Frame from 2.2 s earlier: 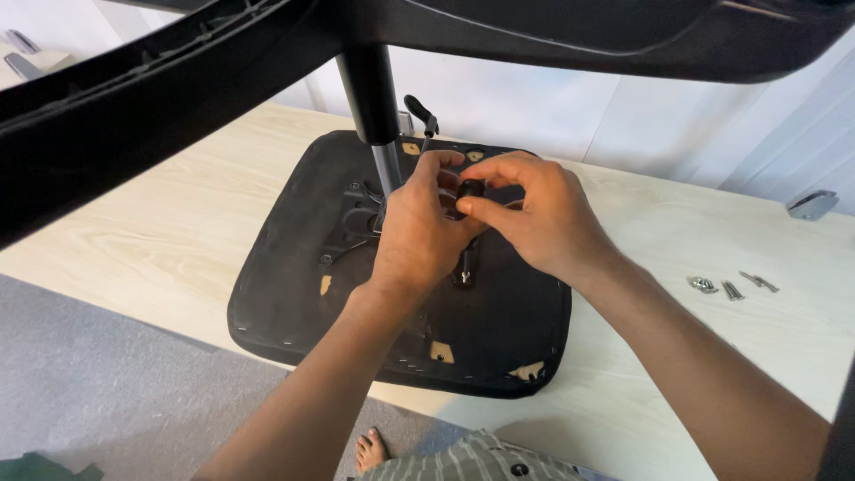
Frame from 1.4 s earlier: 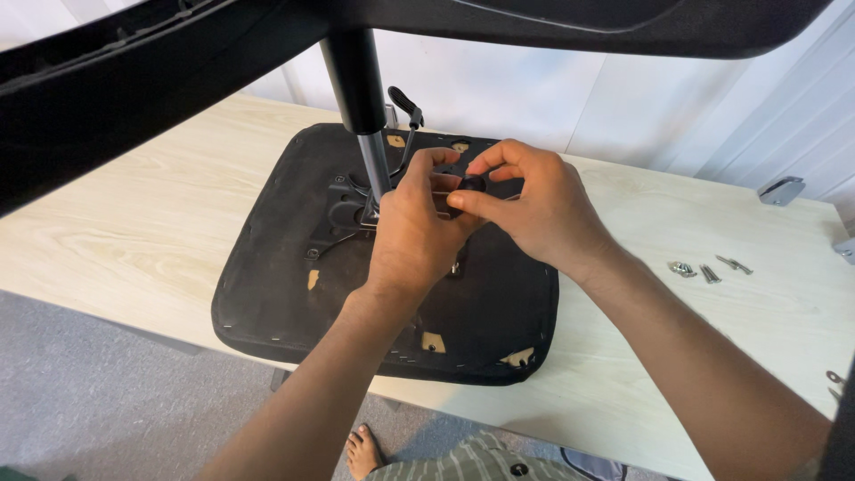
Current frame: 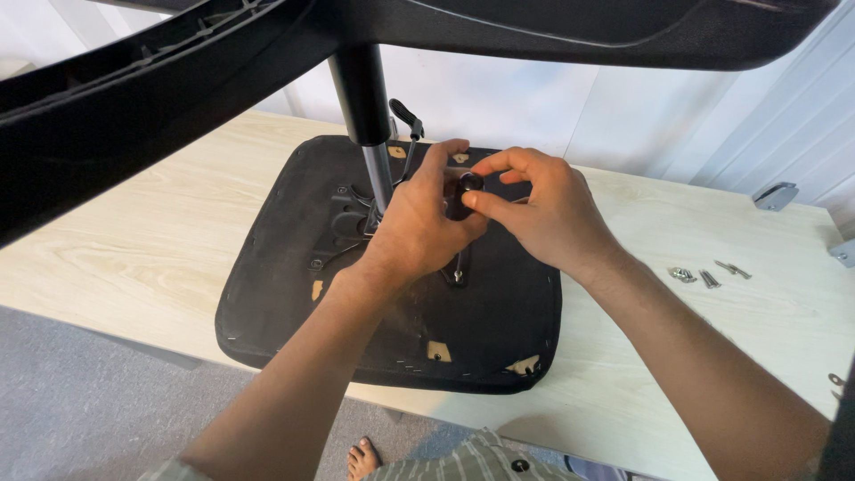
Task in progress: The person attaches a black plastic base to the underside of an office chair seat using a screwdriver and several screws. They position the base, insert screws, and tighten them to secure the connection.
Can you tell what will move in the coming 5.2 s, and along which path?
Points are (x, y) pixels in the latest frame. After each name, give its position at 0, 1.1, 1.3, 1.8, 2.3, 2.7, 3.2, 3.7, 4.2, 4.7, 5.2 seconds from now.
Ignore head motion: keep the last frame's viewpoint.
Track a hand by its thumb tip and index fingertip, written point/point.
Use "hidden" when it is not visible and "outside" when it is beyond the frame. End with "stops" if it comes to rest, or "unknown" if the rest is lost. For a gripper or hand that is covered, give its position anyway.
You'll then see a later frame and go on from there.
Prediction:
left hand: (482, 219)/(461, 146) (496, 214)/(468, 172) (484, 215)/(453, 177) (489, 220)/(453, 169) (483, 222)/(466, 163) (490, 222)/(457, 165) (500, 231)/(461, 160) (488, 217)/(463, 163) (488, 222)/(470, 172) (489, 210)/(464, 160) (483, 218)/(452, 178)
right hand: (468, 204)/(480, 181) (475, 212)/(472, 183) (471, 216)/(484, 192) (466, 212)/(472, 187) (481, 202)/(475, 147) (462, 213)/(467, 181) (467, 208)/(463, 178) (472, 210)/(470, 181) (476, 203)/(471, 177) (473, 203)/(473, 169) (469, 211)/(487, 188)

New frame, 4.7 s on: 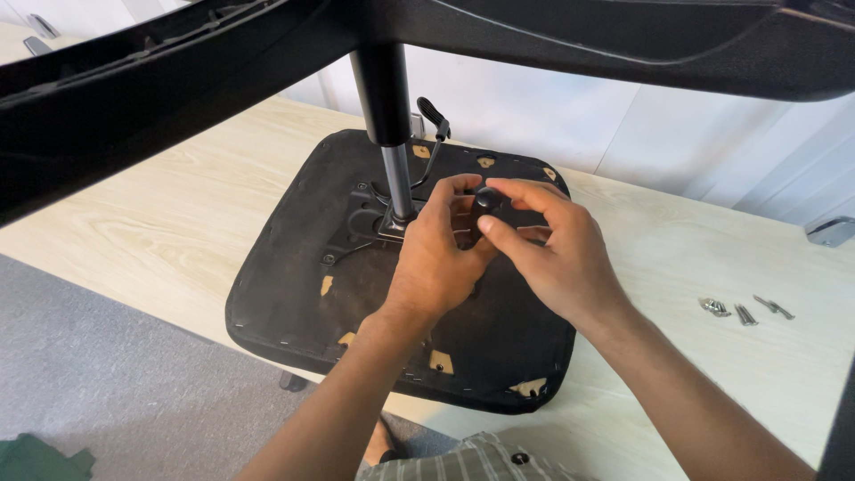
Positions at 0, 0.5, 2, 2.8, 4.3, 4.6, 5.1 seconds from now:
left hand: (500, 231)/(478, 178) (493, 239)/(465, 195) (502, 236)/(471, 161) (498, 240)/(477, 174) (492, 234)/(464, 173) stops
right hand: (482, 224)/(487, 188) (478, 230)/(500, 208) (484, 219)/(500, 201) (482, 219)/(490, 188) (474, 214)/(494, 190) (480, 212)/(482, 183) (475, 221)/(483, 189)

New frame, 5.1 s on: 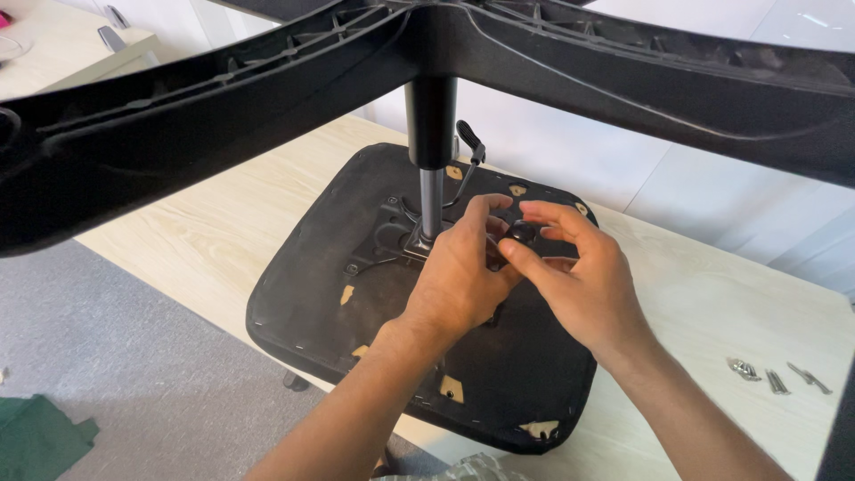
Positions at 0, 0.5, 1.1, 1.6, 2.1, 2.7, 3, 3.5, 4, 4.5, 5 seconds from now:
left hand: (524, 261)/(504, 204) (524, 265)/(507, 200) (528, 261)/(507, 195) (526, 263)/(509, 193) (527, 274)/(507, 206) (524, 272)/(513, 200) (537, 282)/(516, 191) (537, 275)/(518, 192) (536, 277)/(516, 194) (531, 270)/(513, 196) (529, 267)/(505, 199)
right hand: (508, 250)/(518, 218) (504, 254)/(519, 231) (512, 247)/(526, 227) (509, 249)/(531, 231) (496, 250)/(528, 227) (507, 255)/(525, 232) (507, 254)/(528, 238) (511, 256)/(529, 234) stops

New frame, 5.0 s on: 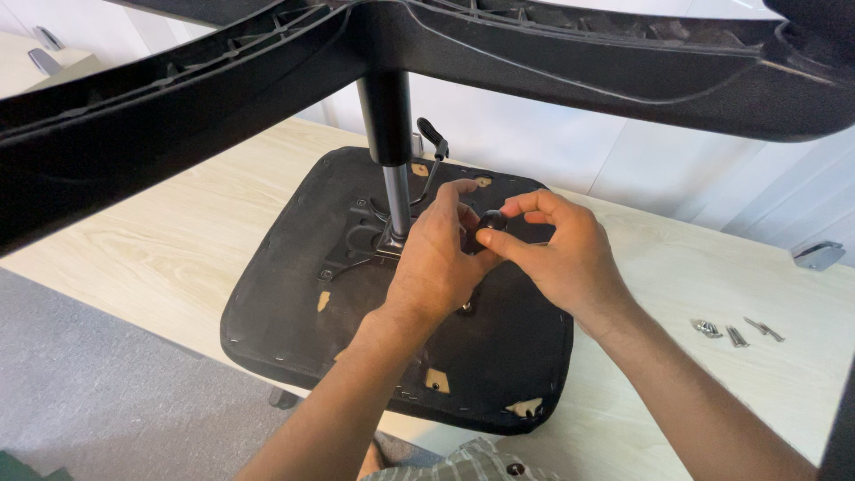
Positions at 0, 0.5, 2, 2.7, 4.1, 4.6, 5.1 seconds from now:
left hand: (500, 253)/(471, 190) (499, 261)/(475, 191) (493, 243)/(484, 173) (508, 248)/(486, 191) (495, 270)/(478, 222) (478, 273)/(469, 238) (471, 294)/(465, 290)
right hand: (485, 242)/(502, 221) (484, 240)/(499, 220) (484, 236)/(490, 204) (474, 217)/(492, 204) (478, 240)/(496, 225) (481, 241)/(485, 216) (460, 225)/(526, 231)

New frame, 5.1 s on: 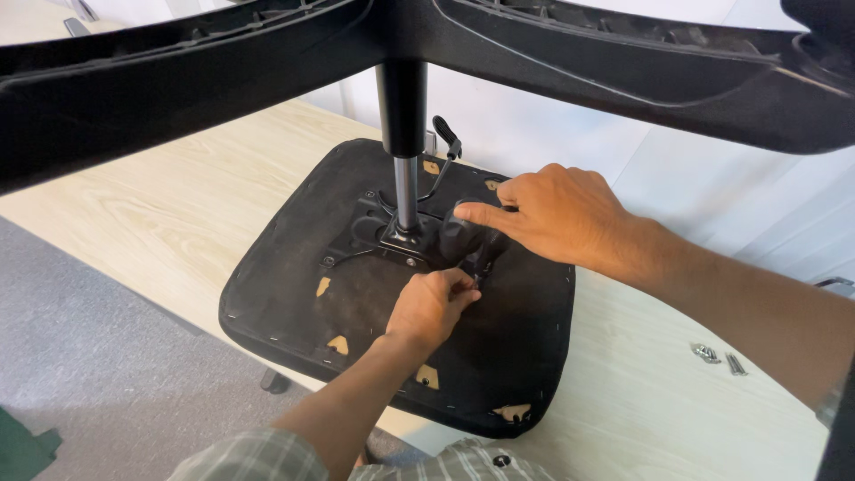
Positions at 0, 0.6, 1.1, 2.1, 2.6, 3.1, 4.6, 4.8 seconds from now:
black-handled screwdriver: (493, 243) (494, 241) (492, 235) (481, 239) (487, 253) (490, 246) (475, 257) (477, 256)
left hand: (476, 295)/(470, 290) (476, 303)/(471, 292) (472, 301)/(473, 292) (465, 310)/(465, 299) (467, 308)/(469, 293) (467, 307)/(470, 291) (427, 303)/(421, 268) (415, 307)/(405, 270)
right hand: (472, 223)/(538, 236) (476, 241)/(502, 222) (478, 252)/(480, 216) (497, 253)/(481, 235) (466, 236)/(520, 246) (479, 240)/(492, 224) (464, 242)/(500, 240) (457, 222)/(499, 238)

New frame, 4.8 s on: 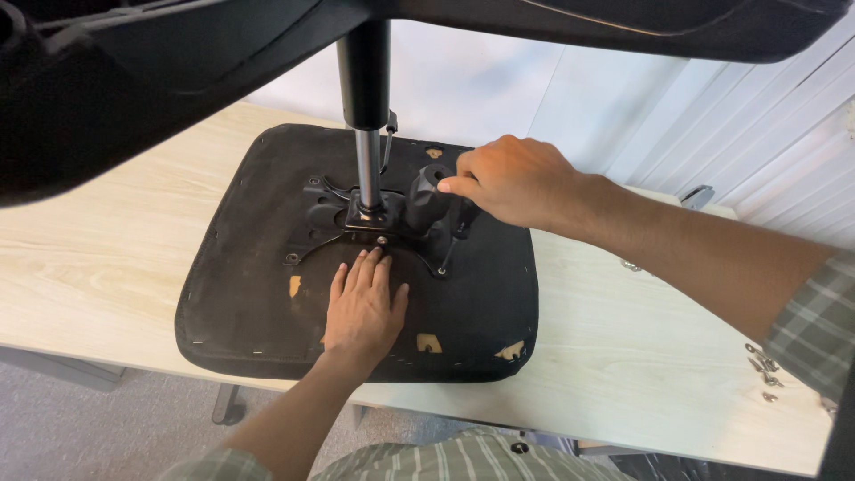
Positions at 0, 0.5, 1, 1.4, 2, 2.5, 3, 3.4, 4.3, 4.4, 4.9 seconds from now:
right hand: (443, 188)/(479, 198) (458, 196)/(507, 198) (469, 214)/(467, 191) (464, 198)/(496, 189) (476, 221)/(468, 201) (458, 203)/(510, 209) (482, 224)/(472, 198) (471, 221)/(470, 196) (460, 222)/(461, 203) (466, 222)/(464, 202) (459, 217)/(472, 200)

